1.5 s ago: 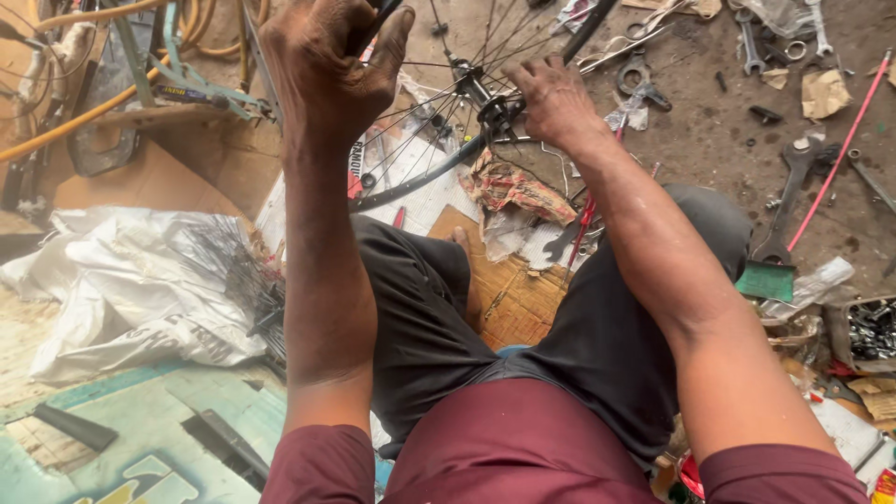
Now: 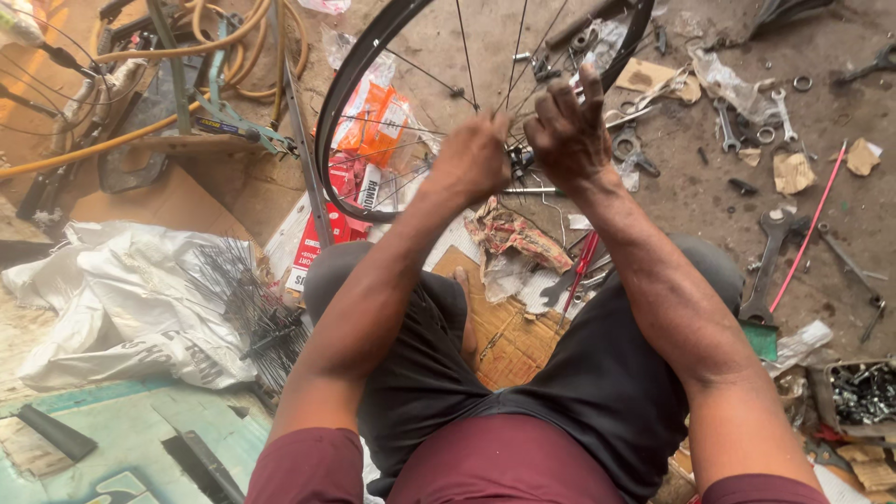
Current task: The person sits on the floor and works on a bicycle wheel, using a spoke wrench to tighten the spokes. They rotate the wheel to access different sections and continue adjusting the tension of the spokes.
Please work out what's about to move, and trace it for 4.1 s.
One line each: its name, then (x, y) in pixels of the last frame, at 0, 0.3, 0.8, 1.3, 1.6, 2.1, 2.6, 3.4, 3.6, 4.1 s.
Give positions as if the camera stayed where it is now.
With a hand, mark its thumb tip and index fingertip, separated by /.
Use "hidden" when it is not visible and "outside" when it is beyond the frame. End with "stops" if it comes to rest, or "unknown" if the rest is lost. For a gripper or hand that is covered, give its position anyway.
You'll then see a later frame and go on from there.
black spoked bicycle wheel: (483, 98) (477, 104) (495, 90) (515, 99) (516, 92) (503, 98) (482, 100) (479, 112) (470, 111) (463, 107)
left hand: (496, 149)/(504, 121) (514, 164)/(512, 153) (515, 136)/(509, 157) (525, 130)/(510, 158) (531, 131)/(520, 153) (528, 131)/(518, 154) (516, 128)/(510, 157) (513, 146)/(516, 129) (516, 155)/(512, 144) (513, 135)/(508, 146)
right hand: (529, 108)/(543, 135) (509, 136)/(526, 156) (526, 158)/(520, 150) (508, 183)/(508, 173) (522, 173)/(520, 175) (535, 175)/(526, 175) (540, 162)/(536, 166) (516, 138)/(514, 128) (510, 137)/(509, 131) (546, 119)/(534, 108)

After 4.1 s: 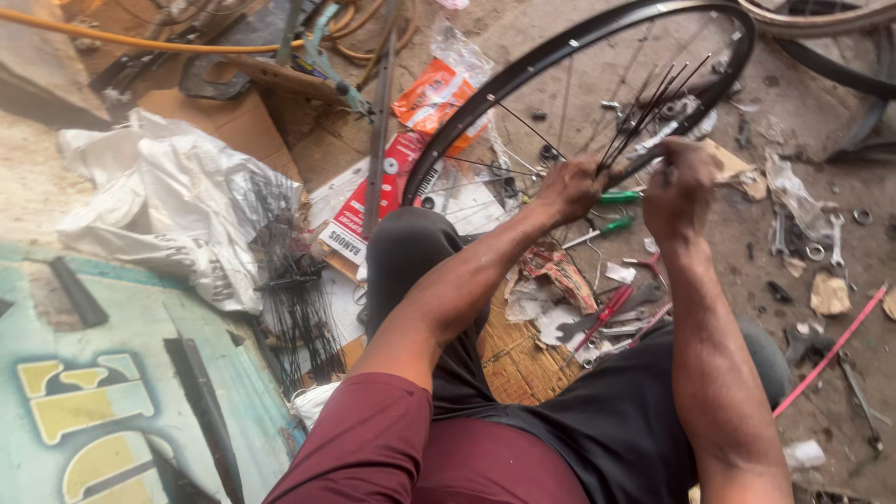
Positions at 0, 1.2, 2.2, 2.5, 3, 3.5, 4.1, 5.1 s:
black spoked bicycle wheel: (577, 123) (547, 144) (717, 172) (763, 224) (718, 212) (721, 240) (637, 248) (596, 211)
left hand: (616, 167)/(604, 176) (629, 154)/(618, 148) (671, 262)/(678, 247) (667, 272)/(667, 264) (647, 267)/(647, 265) (649, 264)/(653, 258) (604, 291)/(613, 272) (585, 249)/(585, 248)
right hand: (659, 164)/(652, 149) (628, 154)/(617, 165) (726, 165)/(714, 162) (765, 187)/(746, 190) (781, 193)/(761, 195) (792, 199)/(770, 201) (716, 217)/(706, 215) (659, 211)/(657, 210)

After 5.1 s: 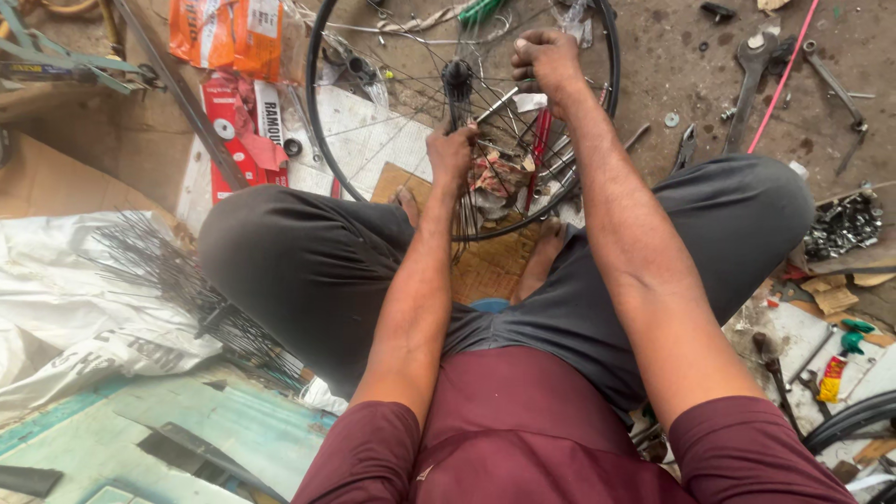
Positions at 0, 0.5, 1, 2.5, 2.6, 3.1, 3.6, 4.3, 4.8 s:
black spoked bicycle wheel: (459, 81) (458, 77) (462, 90) (458, 54) (458, 57) (455, 70) (455, 70) (450, 54) (452, 47)
left hand: (472, 128)/(472, 126) (451, 135)/(437, 130) (487, 197)/(488, 185) (500, 203)/(500, 192) (501, 199)/(505, 188) (493, 203)/(499, 190) (499, 201)/(496, 198) (454, 140)/(447, 137) (442, 127)/(431, 119)
right hand: (518, 42)/(518, 40) (512, 119)/(512, 114) (528, 80)/(530, 78) (516, 91)/(519, 89) (518, 91)/(520, 90) (519, 85)/(522, 79) (522, 87)/(523, 85) (491, 129)/(480, 126) (499, 85)/(496, 82)

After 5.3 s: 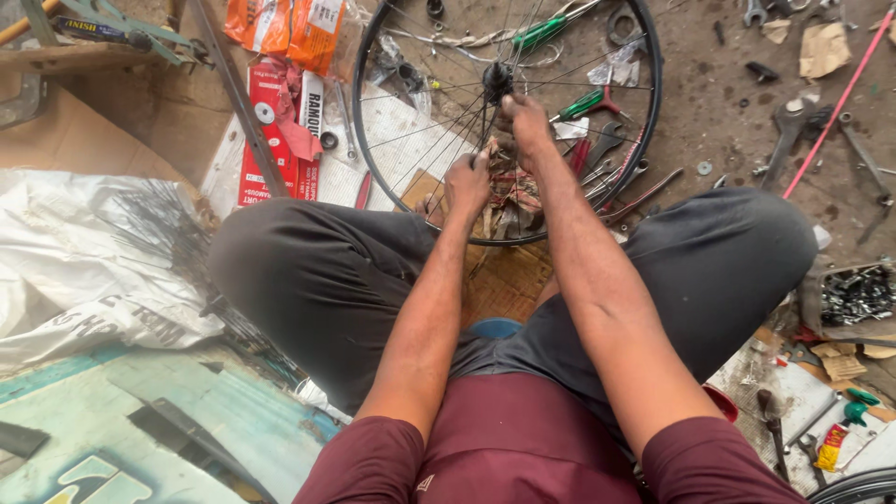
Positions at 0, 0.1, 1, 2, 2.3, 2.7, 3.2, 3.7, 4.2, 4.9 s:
black spoked bicycle wheel: (503, 87) (502, 88) (499, 112) (503, 126) (501, 123) (499, 111) (497, 106) (501, 132) (499, 137) (520, 96)
left hand: (484, 153)/(479, 161) (486, 151)/(482, 162) (511, 180)/(511, 180) (521, 180)/(518, 193) (502, 172)/(509, 186) (525, 194)/(525, 193) (526, 196)/(517, 189) (509, 200)/(504, 188) (502, 211)/(497, 207) (529, 233)/(518, 239)
right hand: (506, 99)/(503, 99) (507, 96)/(501, 101) (519, 164)/(517, 169) (524, 191)/(528, 195) (535, 186)/(527, 189) (523, 205)/(526, 200) (526, 208)/(526, 199) (535, 214)/(531, 201) (540, 217)/(533, 210) (553, 208)/(553, 202)

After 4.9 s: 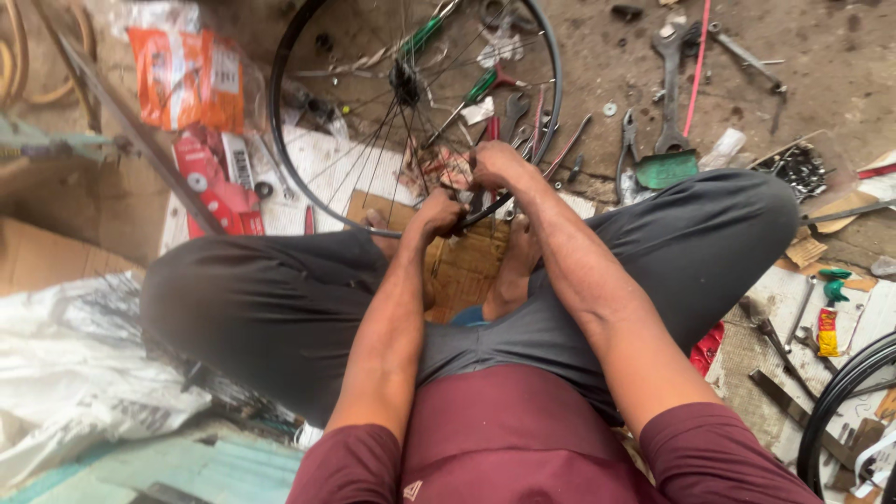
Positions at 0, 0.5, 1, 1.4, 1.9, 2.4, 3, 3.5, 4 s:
black spoked bicycle wheel: (412, 91) (423, 94) (422, 102) (411, 96) (448, 105) (442, 79) (437, 86) (449, 113) (450, 125)
left hand: (467, 206)/(461, 215) (482, 195)/(482, 192) (488, 193)/(490, 190) (481, 198)/(483, 202) (493, 197)/(504, 188) (476, 199)/(483, 193) (472, 208)/(476, 202) (489, 205)/(489, 196) (515, 214)/(511, 204)
right hand: (480, 176)/(480, 172) (476, 158)/(478, 147) (489, 146)/(484, 137) (551, 175)/(563, 149) (596, 310)/(608, 311) (618, 347)/(620, 329) (681, 438)/(709, 449) (664, 450)/(682, 456) (716, 446)/(716, 442)

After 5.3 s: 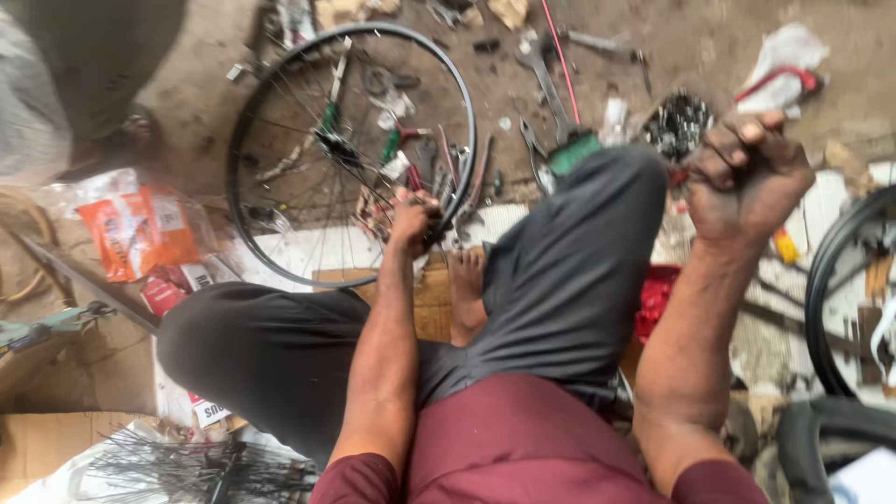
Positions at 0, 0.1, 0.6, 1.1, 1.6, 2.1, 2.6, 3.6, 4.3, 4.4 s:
black spoked bicycle wheel: (349, 151) (349, 148) (348, 132) (350, 132) (361, 151) (356, 145) (357, 144) (348, 151) stops
small clear plastic packet: (613, 120) (613, 120) (613, 120) (613, 120) (618, 123) (603, 123) (583, 124) stops
left hand: (437, 203)/(433, 201) (437, 204)/(434, 202) (433, 219)/(432, 218) (426, 225)/(427, 223) (435, 219)/(437, 217) (448, 204)/(445, 204) (440, 196)/(438, 195) (448, 187)/(445, 194) stops
right hand: (778, 147)/(780, 140) (772, 157)/(775, 148) (572, 256)/(566, 254) (616, 136)/(622, 133) (609, 137)/(615, 135) (616, 171)/(619, 172) (732, 68)/(728, 62) (458, 208)/(460, 202) stops

